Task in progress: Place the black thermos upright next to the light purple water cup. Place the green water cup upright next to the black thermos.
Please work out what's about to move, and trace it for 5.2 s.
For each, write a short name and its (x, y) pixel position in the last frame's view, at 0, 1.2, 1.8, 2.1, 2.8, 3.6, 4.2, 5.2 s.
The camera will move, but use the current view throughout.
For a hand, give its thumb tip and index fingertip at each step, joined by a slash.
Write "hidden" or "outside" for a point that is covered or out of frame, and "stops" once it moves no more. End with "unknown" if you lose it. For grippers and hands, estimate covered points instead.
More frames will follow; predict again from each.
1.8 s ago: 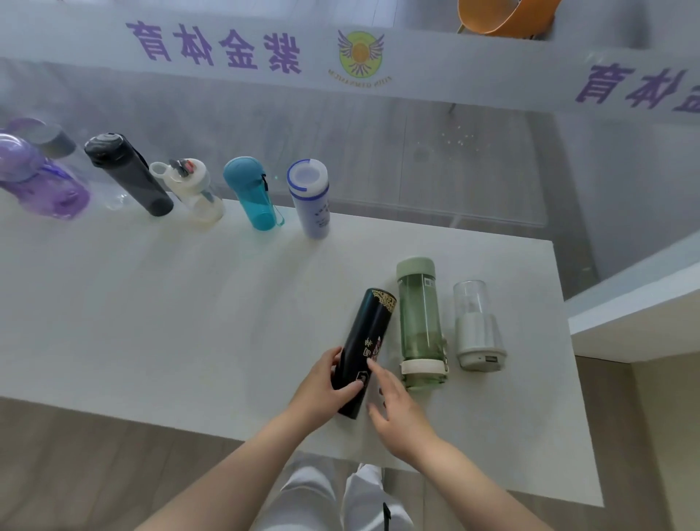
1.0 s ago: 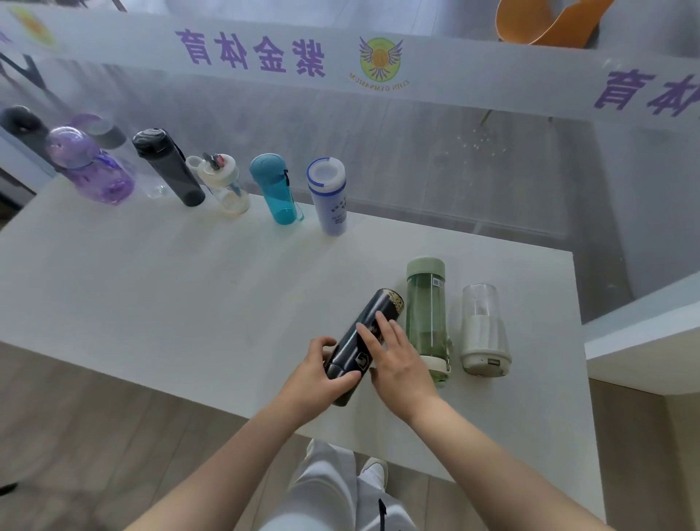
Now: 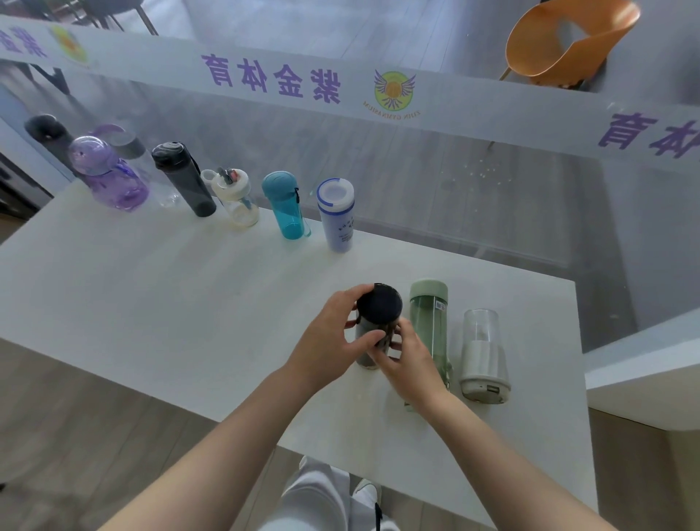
black thermos with gold pattern: (376, 323) (387, 234) (390, 220) (388, 216) stops
translucent green water bottle: (430, 332) (430, 332) (430, 332) (430, 332) (430, 332) (432, 345) (440, 343) (460, 355)
left hand: (379, 331)/(372, 286) (387, 209)/(387, 180) (390, 191)/(390, 163) (389, 194)/(391, 158) (404, 328)/(404, 303) (425, 397)/(412, 362) (434, 372)/(424, 360) (462, 382)/(447, 341)
right hand: (366, 343)/(379, 321) (376, 245)/(391, 221) (378, 231)/(394, 209) (385, 236)/(416, 215) (440, 359)/(449, 325) (432, 414)/(437, 363) (430, 400)/(451, 348) (454, 373)/(481, 319)

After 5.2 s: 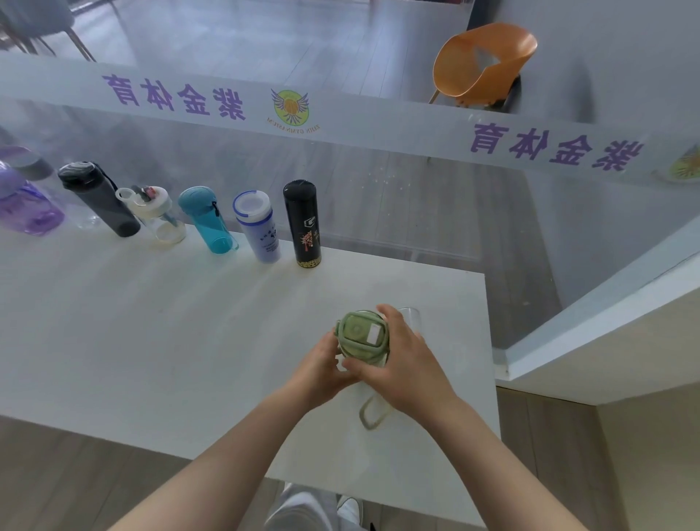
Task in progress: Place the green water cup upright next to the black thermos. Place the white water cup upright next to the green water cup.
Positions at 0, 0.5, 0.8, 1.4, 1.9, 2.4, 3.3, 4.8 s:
translucent green water bottle: (362, 345) (361, 328) (362, 299) (368, 234) stops
white and clear water cup: (413, 326) (413, 326) (413, 326) (413, 326) (413, 326) (413, 326) (401, 370) (464, 402)
left hand: (369, 371)/(358, 335) (369, 362)/(355, 324) (364, 327)/(353, 292) (369, 266)/(360, 239) (368, 257)/(360, 231) (351, 285)/(340, 266) (413, 402)/(390, 363) (472, 423)/(464, 367)
right hand: (343, 359)/(371, 308) (351, 343)/(370, 296) (351, 309)/(371, 263) (360, 237)/(379, 198) (361, 230)/(382, 194) (395, 278)/(404, 249) (426, 405)/(413, 363) (446, 427)/(465, 382)

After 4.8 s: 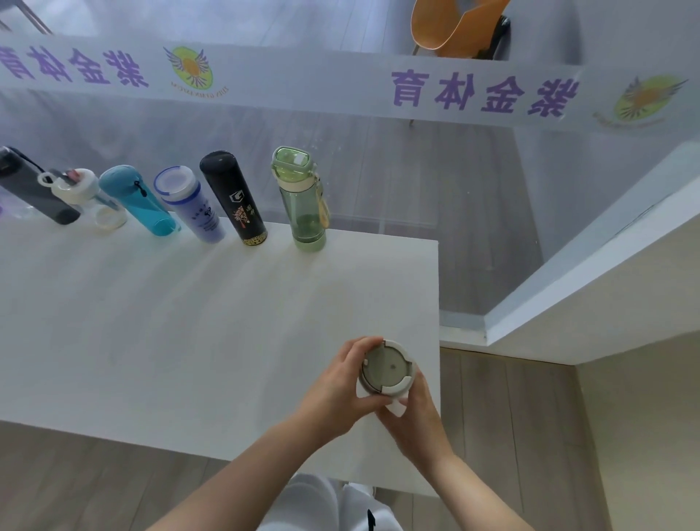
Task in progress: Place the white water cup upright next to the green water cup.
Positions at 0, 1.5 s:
white and clear water cup: (386, 374) (398, 218)
left hand: (389, 395)/(382, 340) (410, 226)/(384, 196)
right hand: (370, 400)/(393, 355) (384, 242)/(398, 218)

